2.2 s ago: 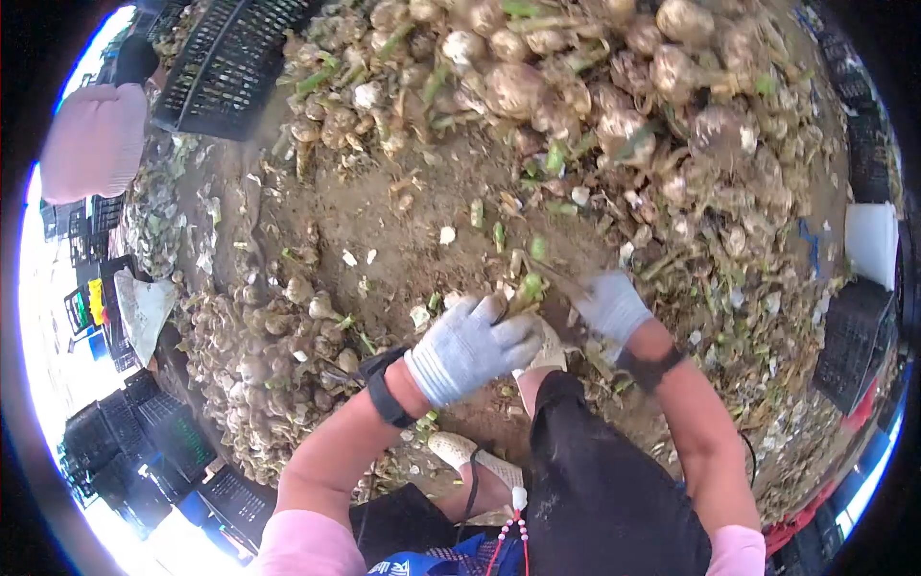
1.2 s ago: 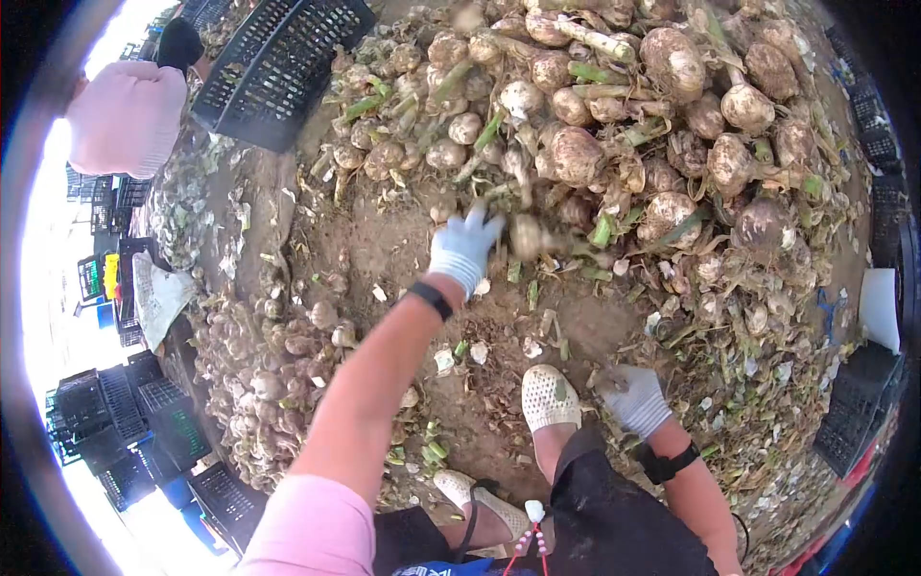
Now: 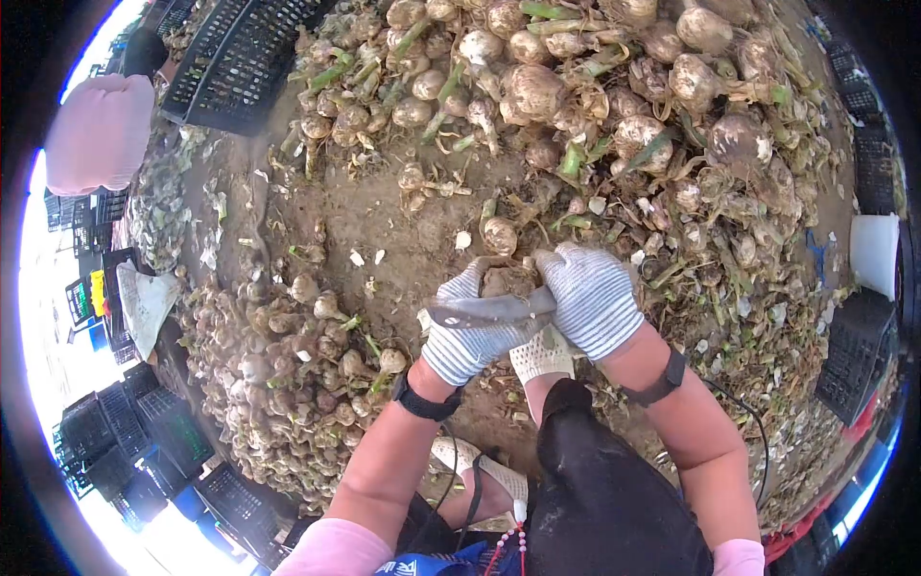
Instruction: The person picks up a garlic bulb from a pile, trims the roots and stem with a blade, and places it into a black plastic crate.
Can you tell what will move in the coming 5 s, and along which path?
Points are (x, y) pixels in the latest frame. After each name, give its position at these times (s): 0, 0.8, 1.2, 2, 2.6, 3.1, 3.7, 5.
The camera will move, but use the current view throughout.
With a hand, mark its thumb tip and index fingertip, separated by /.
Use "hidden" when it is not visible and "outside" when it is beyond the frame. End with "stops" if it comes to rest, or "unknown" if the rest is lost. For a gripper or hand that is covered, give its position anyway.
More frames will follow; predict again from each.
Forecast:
trimming knife: (492, 310) (566, 293) (563, 287) (557, 277) (494, 315) (634, 247) (644, 286) (474, 316)
small muddy garlic bulb: (504, 284) (535, 303) hidden hidden hidden hidden hidden hidden
tan garlic bulb: (498, 235) (498, 235) (498, 235) (483, 263) (508, 291) (487, 296) (384, 323) hidden
small tan garlic bulb: (412, 177) (412, 177) (412, 177) (412, 177) (412, 177) (412, 177) (412, 177) (492, 286)
left hand: (508, 298)/(523, 275) (528, 349)/(553, 334) (273, 351)/(241, 324) (503, 296)/(485, 236) (490, 278)/(522, 281) (493, 297)/(499, 265) (379, 350)/(389, 327) (467, 269)/(496, 263)
right hand: (546, 286)/(547, 266) (566, 298)/(564, 282) (622, 312)/(621, 308) (585, 296)/(593, 287) (552, 292)/(547, 269) (617, 281)/(616, 273) (631, 297)/(634, 290) (528, 295)/(527, 277)

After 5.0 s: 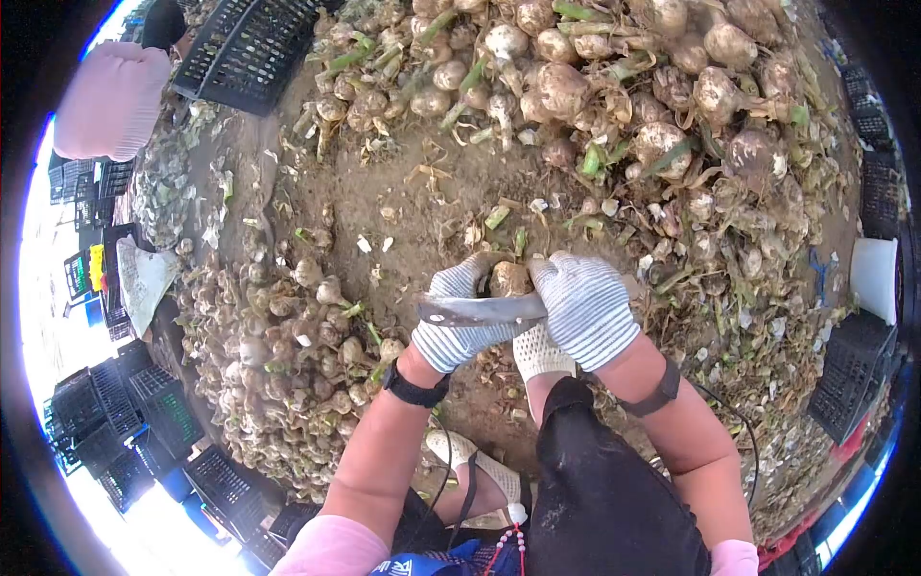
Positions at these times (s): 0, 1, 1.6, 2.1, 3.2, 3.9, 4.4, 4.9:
trimming knife: (486, 310) hidden hidden hidden (478, 292) (613, 271) (557, 293) (537, 289)
muddy garlic bulb: hidden hidden (407, 187) (407, 187) (487, 270) (514, 298) (523, 313) hidden
pale garlic bulb: hidden hidden hidden (416, 152) (432, 227) (432, 227) (432, 227) (414, 233)
brown garlic bulb: hidden hidden (479, 189) (513, 166) stops
left hand: (482, 262)/(511, 258) (375, 81)/(346, 65) (415, 113)/(391, 99) (424, 182)/(405, 161) (510, 275)/(507, 257) (540, 326)/(526, 264) (510, 355)/(538, 339) (420, 265)/(428, 224)
right hand: (542, 292)/(542, 273) (580, 295)/(586, 293) (595, 320)/(604, 307) (597, 309)/(601, 301) (527, 286)/(534, 276) (613, 289)/(621, 282) (572, 303)/(574, 297) (575, 311)/(581, 305)

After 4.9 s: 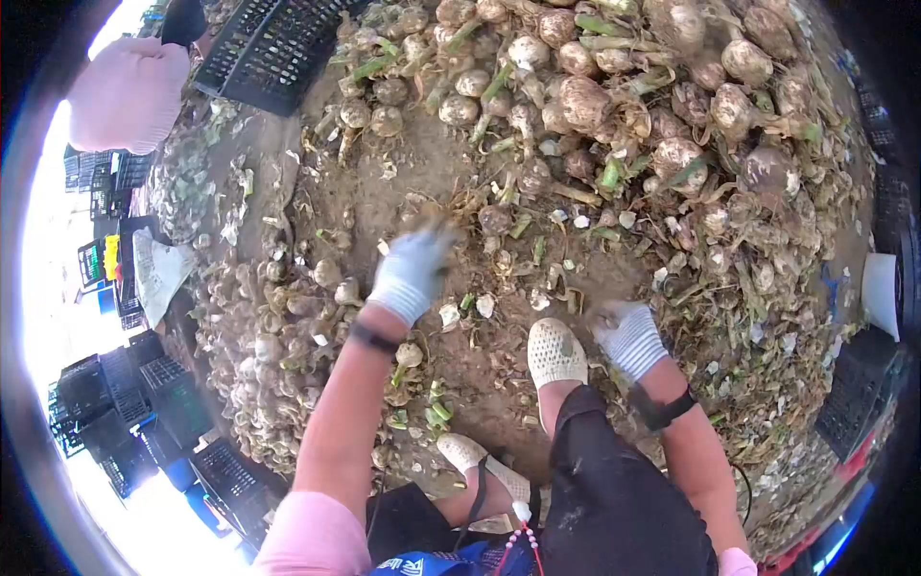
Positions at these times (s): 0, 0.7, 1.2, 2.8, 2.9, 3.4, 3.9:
trimming knife: (554, 298) (520, 291) (494, 319) (612, 322) (607, 300) (507, 312) (609, 259)
pale garlic bulb: (436, 239) (465, 270) (513, 297) hidden hidden hidden hidden
purplish garlic bulb: (494, 220) (494, 220) (494, 220) (498, 220) (482, 240) (522, 283) (549, 348)
left hand: (439, 270)/(449, 230) (481, 275)/(469, 249) (527, 315)/(519, 290) (481, 244)/(503, 206) (477, 256)/(479, 215) (503, 257)/(532, 256) (533, 300)/(552, 304)
right hand: (590, 320)/(596, 315) (561, 303)/(569, 290) (553, 292)/(555, 276) (610, 317)/(615, 315) (609, 309)/(617, 309) (560, 301)/(564, 287) (609, 287)/(617, 282)

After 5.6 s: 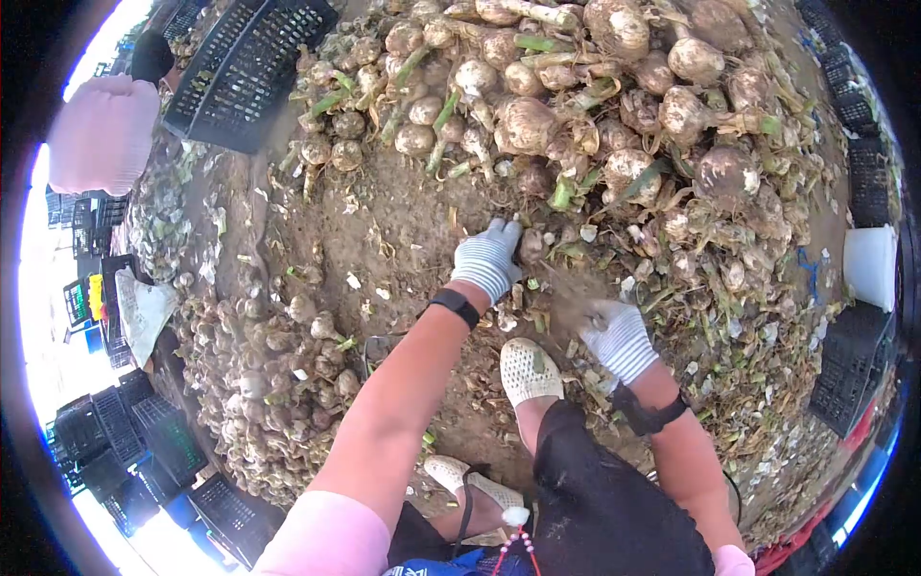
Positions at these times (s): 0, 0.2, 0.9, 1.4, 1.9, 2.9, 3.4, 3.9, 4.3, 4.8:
trimming knife: (571, 295) (557, 302) (490, 331) (605, 279) (538, 301) hidden hidden (454, 320) (459, 335) (575, 309)
brown garlic bulb: (530, 245) (522, 256) (505, 304) (513, 336) (507, 325) hidden hidden hidden hidden hidden
cream garlic bulb: (414, 140) (414, 140) (414, 140) (414, 140) (414, 140) (438, 193) (431, 239) (466, 288) (470, 310) (506, 343)
left hand: (518, 266)/(507, 229) (521, 284)/(504, 241) (483, 284)/(523, 286) (509, 321)/(512, 313) (491, 369)/(522, 353) (434, 226)/(425, 173) (445, 251)/(430, 218) (443, 275)/(475, 265) (459, 315)/(492, 304) (513, 368)/(525, 324)
right hand: (578, 324)/(579, 313) (593, 314)/(597, 307) (542, 321)/(547, 306) (603, 283)/(607, 273) (545, 313)/(546, 307) (596, 333)/(595, 325) (556, 302)/(563, 299) (513, 302)/(517, 289) (506, 305)/(506, 287) (581, 327)/(587, 311)

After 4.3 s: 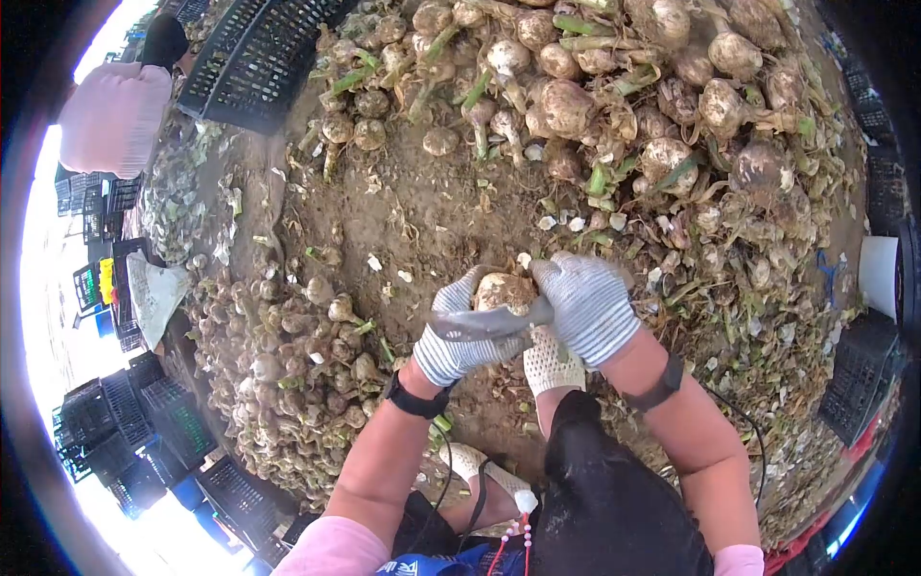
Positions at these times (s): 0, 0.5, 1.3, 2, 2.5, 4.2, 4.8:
trimming knife: (489, 321) (604, 299) (605, 285) hidden hidden (590, 271) (578, 281)
cream garlic bulb: (504, 295) (539, 331) hidden hidden hidden hidden hidden
small round garlic bulb: (440, 141) (440, 141) (440, 141) (222, 49) hidden hidden hidden
pinkish garlic bulb: (479, 111) (479, 111) (479, 111) (479, 111) (482, 119) (544, 346) (544, 312)
left hand: (493, 301)/(525, 290) (544, 357)/(559, 312) (344, 234)/(312, 194) (223, 71)/(232, 75) (492, 129)/(456, 121) (530, 321)/(541, 301) (528, 343)/(559, 327)
right hand: (539, 291)/(539, 273) (609, 317)/(615, 301) (607, 316)/(614, 308) (619, 337)/(614, 333) (624, 333)/(626, 327) (599, 288)/(606, 283) (592, 289)/(598, 291)

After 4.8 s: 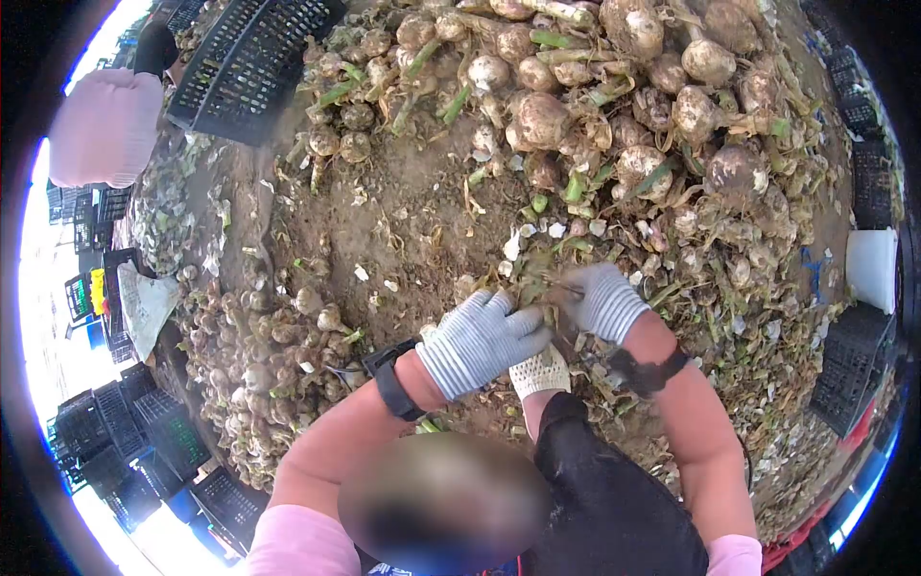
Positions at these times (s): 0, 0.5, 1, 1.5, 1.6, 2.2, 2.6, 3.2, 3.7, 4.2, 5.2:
trimming knife: (558, 287) (538, 293) (515, 301) (490, 309) (490, 313) (610, 294) (582, 294) (585, 291) (574, 287) (478, 314) (609, 305)
dirt-speckled garlic bulb: hidden hidden (416, 188) (505, 281) (502, 291) (505, 339) (460, 315) hidden hidden hidden hidden
off-white garlic bulb: hidden hidden (387, 147) (428, 134) (428, 134) (428, 134) (428, 134) (430, 136) (429, 226) (490, 291) (474, 296)
left hand: (509, 348)/(539, 331) (251, 279)/(213, 254) (424, 198)/(395, 171) (508, 282)/(523, 264) (522, 311)/(520, 272) (507, 344)/(515, 311) (440, 356)/(465, 334) (441, 132)/(420, 149) (447, 251)/(419, 200) (448, 271)/(496, 270) (475, 324)/(454, 290)
right hand: (572, 294)/(579, 295) (583, 322)/(584, 311) (572, 296)/(576, 283) (542, 294)/(547, 281) (537, 296)/(546, 281) (606, 295)/(610, 286) (588, 315)/(593, 308) (580, 313)/(583, 304) (575, 298)/(574, 282) (535, 291)/(537, 278) (595, 306)/(606, 304)

